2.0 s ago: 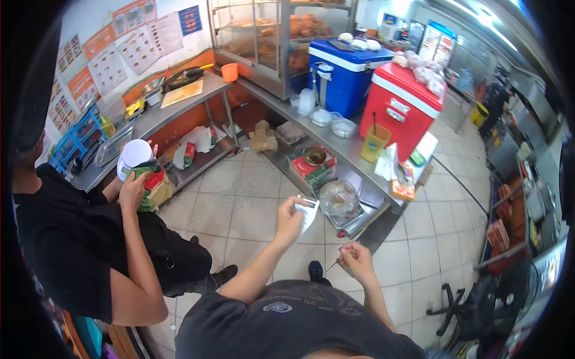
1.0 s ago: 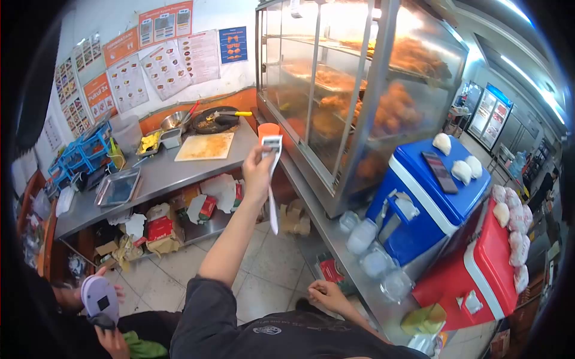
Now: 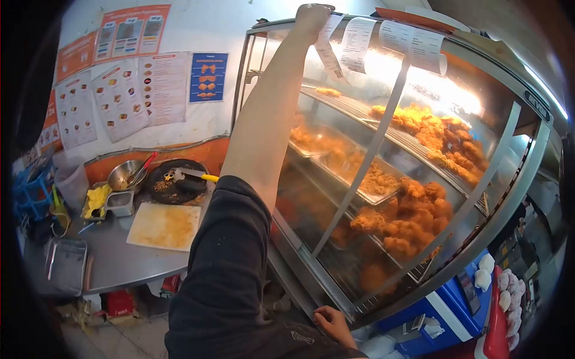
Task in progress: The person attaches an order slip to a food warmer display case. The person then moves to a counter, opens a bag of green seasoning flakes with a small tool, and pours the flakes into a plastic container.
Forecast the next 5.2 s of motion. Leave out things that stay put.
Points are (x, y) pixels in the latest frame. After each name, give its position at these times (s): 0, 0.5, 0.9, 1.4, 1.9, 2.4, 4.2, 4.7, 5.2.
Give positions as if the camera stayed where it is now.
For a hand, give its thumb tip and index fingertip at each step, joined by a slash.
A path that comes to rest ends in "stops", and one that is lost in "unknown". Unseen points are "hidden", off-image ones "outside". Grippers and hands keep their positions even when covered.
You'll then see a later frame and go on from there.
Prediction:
white paper order slip: (327, 47) (342, 52) (326, 60) (336, 61) hidden hidden hidden hidden hidden
left hand: (328, 10)/(331, 9) (345, 25)/(346, 19) (348, 12)/(346, 16) (345, 17)/(348, 16) (335, 23)/(336, 22) (361, 36)/(364, 32) unknown
right hand: (316, 316)/(315, 314) (306, 306)/(306, 304) (302, 303)/(303, 301) (303, 300)/(303, 298) (305, 303)/(306, 302) (324, 333)/(324, 333) unknown

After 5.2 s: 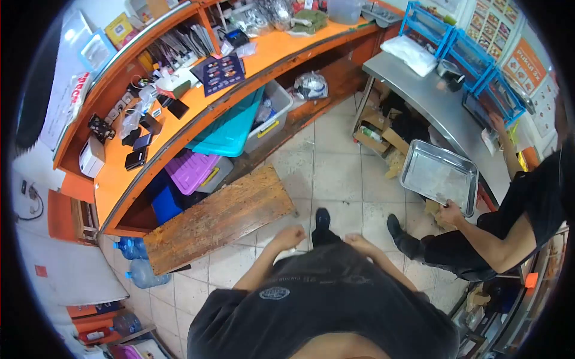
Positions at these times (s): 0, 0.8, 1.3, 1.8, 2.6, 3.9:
clear bag of green seasoning flakes: (307, 18) (307, 18) (307, 18) (307, 18) (304, 19) (300, 29)
left hand: (306, 237)/(301, 237) (302, 128)/(301, 128) (278, 44)/(271, 40) (278, 46)/(273, 44) (275, 43)/(273, 43) (290, 24)/(292, 29)
right hand: (343, 237)/(345, 245) (333, 123)/(337, 125) (328, 91)/(332, 94) (327, 59)/(330, 62) (309, 13)/(313, 8) (308, 21)/(307, 24)

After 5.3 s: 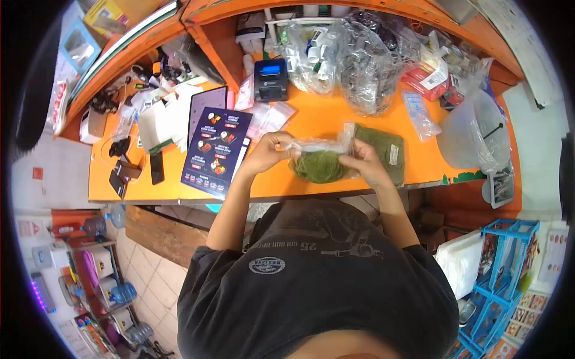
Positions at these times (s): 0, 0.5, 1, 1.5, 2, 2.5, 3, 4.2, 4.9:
clear bag of green seasoning flakes: (319, 162) (321, 147) (317, 147) (321, 155) (332, 163) (322, 163) (326, 161) stops
dark blue menu card: (216, 151) (216, 151) (216, 151) (216, 151) (216, 151) (216, 150) (167, 135) (194, 93) (191, 51)
left hand: (299, 151)/(297, 150) (284, 134)/(288, 138) (282, 137)/(284, 134) (296, 139)/(293, 133) (316, 161)/(324, 152) (203, 149)/(183, 153) (143, 160)/(142, 159) (183, 126)/(176, 117) (199, 35)/(199, 34)
right hand: (343, 154)/(342, 149) (346, 149)/(343, 154) (345, 152)/(343, 145) (351, 157)/(349, 153) (362, 159)/(363, 136) (353, 160)/(350, 151) (353, 153)/(352, 145) (350, 155)/(349, 149) (344, 151)/(342, 152)

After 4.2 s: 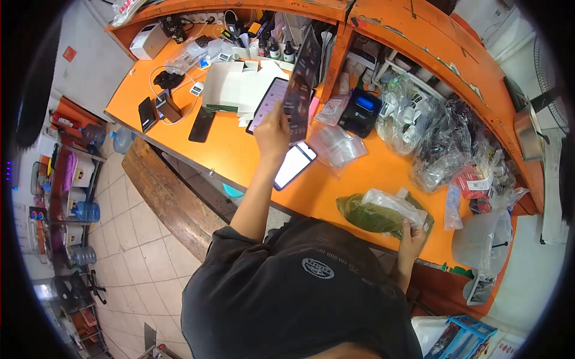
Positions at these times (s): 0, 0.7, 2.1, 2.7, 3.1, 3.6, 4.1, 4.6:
clear bag of green seasoning flakes: (376, 212) (376, 212) (418, 232) (456, 273) (460, 261) (464, 217) (454, 216) (454, 217)
dark blue menu card: (303, 85) (306, 37) hidden hidden (321, 65) stops
small blue knife: hidden hidden hidden hidden hidden outside (443, 282) (436, 265)
left hand: (281, 112)/(279, 99) (329, 31)/(328, 29) (434, 205)/(429, 193) (470, 247)/(464, 235) (468, 231)/(463, 225) (474, 207)/(472, 204) (449, 204)/(445, 182) (449, 195)/(449, 169)
right hand: (405, 222)/(406, 216) (406, 218)/(402, 217) (391, 303)/(385, 304) outside outside outside (456, 272)/(457, 268) (440, 248)/(444, 244)

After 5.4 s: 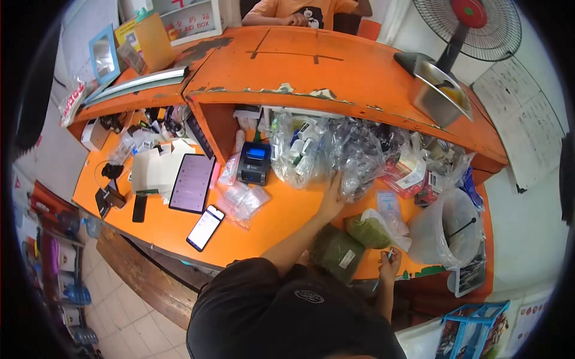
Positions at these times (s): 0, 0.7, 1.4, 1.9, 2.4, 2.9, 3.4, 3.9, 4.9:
clear bag of green seasoning flakes: (374, 229) (384, 234) (369, 229) (370, 232) (368, 229) (373, 231) (370, 224) (370, 221) (369, 218)
small blue knife: (385, 267) (386, 272) (385, 259) (389, 257) (387, 261) (380, 272) (383, 249) (385, 235) (386, 234)
left hand: (348, 196)/(339, 171) (391, 237)/(397, 228) (396, 239)/(400, 234) (398, 243)/(401, 238) (394, 247)/(399, 244) (384, 246)/(391, 242) (375, 240)/(379, 236) (376, 236)/(380, 231) (380, 233)/(385, 228)
right hand: (383, 253)/(391, 248) (388, 258)/(387, 257) (391, 250)/(392, 248) (392, 253)/(394, 245) (392, 254)/(392, 249) (388, 252)/(390, 250) (386, 242)/(389, 238) (387, 236)/(396, 234) (385, 238)/(390, 230)

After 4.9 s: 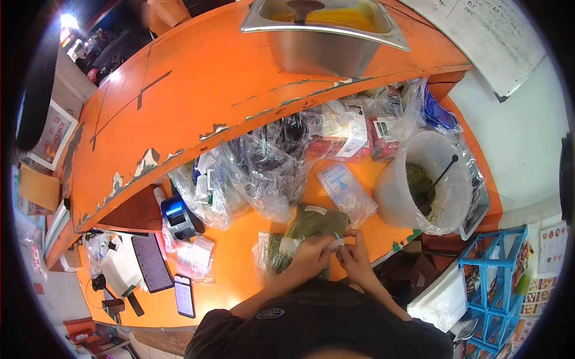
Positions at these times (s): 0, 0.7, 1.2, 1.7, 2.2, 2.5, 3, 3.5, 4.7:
clear bag of green seasoning flakes: (314, 230) (316, 239) (330, 236) (336, 234) (314, 253) (320, 241) (318, 239) (337, 245) (337, 255)
small blue knife: (341, 244) (342, 254) (348, 260) (348, 258) (351, 263) (351, 262) (349, 262) (349, 245) (351, 268)
clear takeaway bag with red box: (391, 130) (391, 130) (397, 121) (417, 104) (375, 235) (88, 103) (135, 25) (129, 62) hidden
left hand: (331, 249)/(335, 242) (331, 262)/(336, 255) (385, 133)/(389, 123) (407, 105)/(410, 95) (332, 238)/(340, 212) (72, 104)/(69, 94) (145, 32)/(139, 41) (342, 261)/(348, 239) (338, 276)/(346, 269)
right hand: (341, 249)/(345, 237) (351, 244)/(340, 246) (353, 246)/(341, 254) (351, 249)/(342, 258) (352, 248)/(345, 256) (351, 246)/(344, 253) (354, 244)/(346, 251) (351, 259)/(350, 247) (361, 265)/(352, 280)

